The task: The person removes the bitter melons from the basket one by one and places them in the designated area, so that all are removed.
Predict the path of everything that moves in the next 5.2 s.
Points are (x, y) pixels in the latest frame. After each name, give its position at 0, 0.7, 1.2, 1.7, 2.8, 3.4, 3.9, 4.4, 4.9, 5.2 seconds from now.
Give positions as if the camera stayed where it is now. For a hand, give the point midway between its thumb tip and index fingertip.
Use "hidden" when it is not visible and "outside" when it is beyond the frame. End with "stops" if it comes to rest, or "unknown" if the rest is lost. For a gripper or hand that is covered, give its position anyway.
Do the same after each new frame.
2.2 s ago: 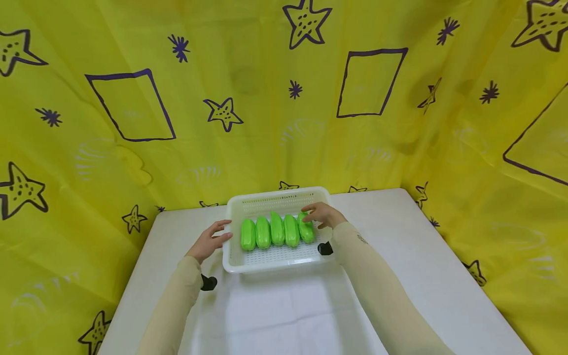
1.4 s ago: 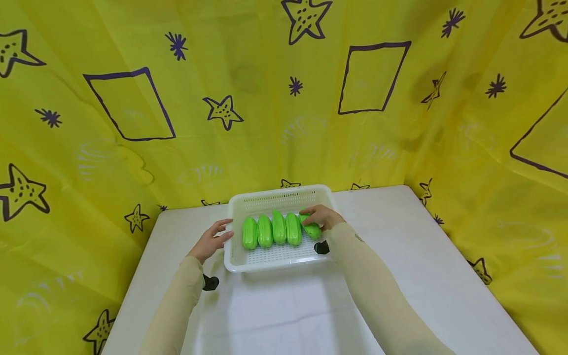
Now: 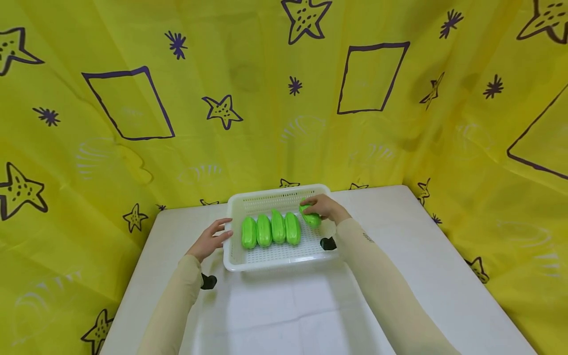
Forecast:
green bitter melon: (311, 217) (314, 203) (322, 198) (341, 200) (357, 217) (355, 220) (354, 219) stops
right hand: (306, 209) (311, 198) (323, 191) (342, 194) (358, 214) (356, 217) unknown

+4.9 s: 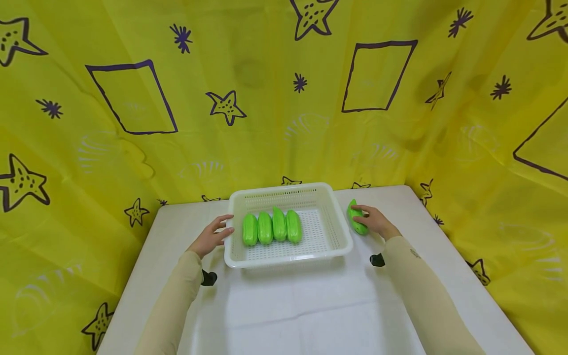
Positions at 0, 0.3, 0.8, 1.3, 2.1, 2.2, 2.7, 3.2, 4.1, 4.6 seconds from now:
right hand: (357, 213) (359, 211) (366, 201) (363, 196) (344, 186) (341, 186) (326, 187) (315, 191) (307, 199) (301, 206)

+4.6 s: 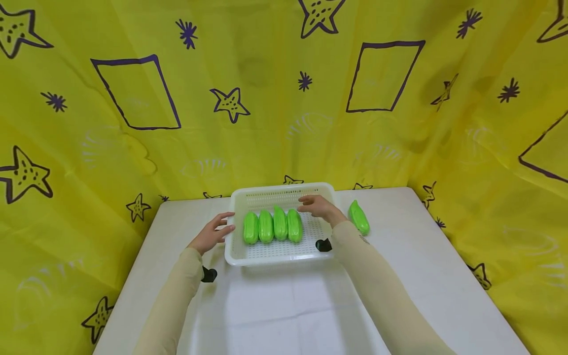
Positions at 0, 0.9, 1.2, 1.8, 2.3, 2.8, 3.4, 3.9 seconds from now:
green bitter melon: (295, 226) (296, 227) (296, 227) (303, 223) (304, 224) (303, 223) (304, 214) (310, 210)
right hand: (303, 205) (295, 218) (297, 217) (302, 215) (301, 217) (299, 217) (300, 210) (304, 204)

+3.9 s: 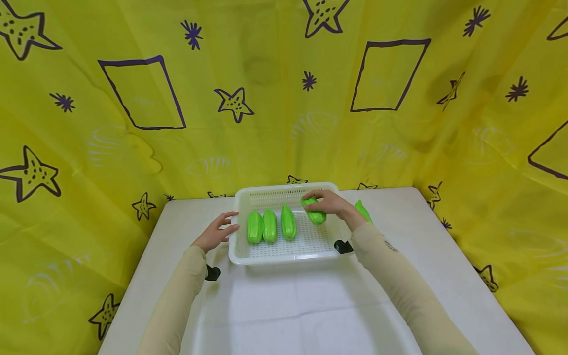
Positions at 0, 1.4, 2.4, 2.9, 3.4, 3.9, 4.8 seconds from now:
green bitter melon: (314, 210) (350, 205) (377, 209) (383, 213) (382, 216) stops
right hand: (308, 204) (349, 197) (378, 200) (383, 206) (381, 209) stops

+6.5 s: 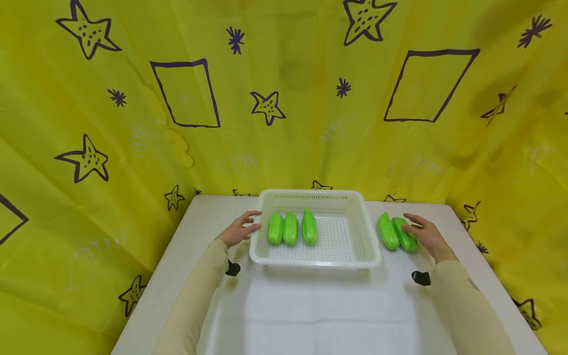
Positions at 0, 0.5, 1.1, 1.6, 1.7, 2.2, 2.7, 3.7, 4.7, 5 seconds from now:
right hand: (408, 219) (408, 201) (384, 190) (369, 194) (367, 195) (355, 196) unknown

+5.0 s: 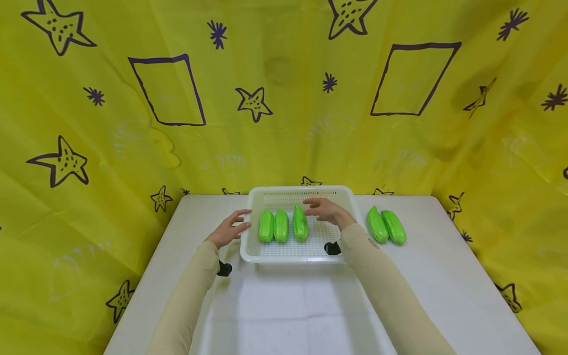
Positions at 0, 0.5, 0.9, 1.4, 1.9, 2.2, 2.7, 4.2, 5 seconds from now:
green bitter melon: (300, 224) (300, 224) (300, 226) (300, 227) (299, 226) (300, 226) (303, 223) (309, 206) (324, 203)
right hand: (307, 208) (304, 215) (302, 218) (299, 220) (299, 223) (299, 223) (301, 219) (308, 201) (324, 197)

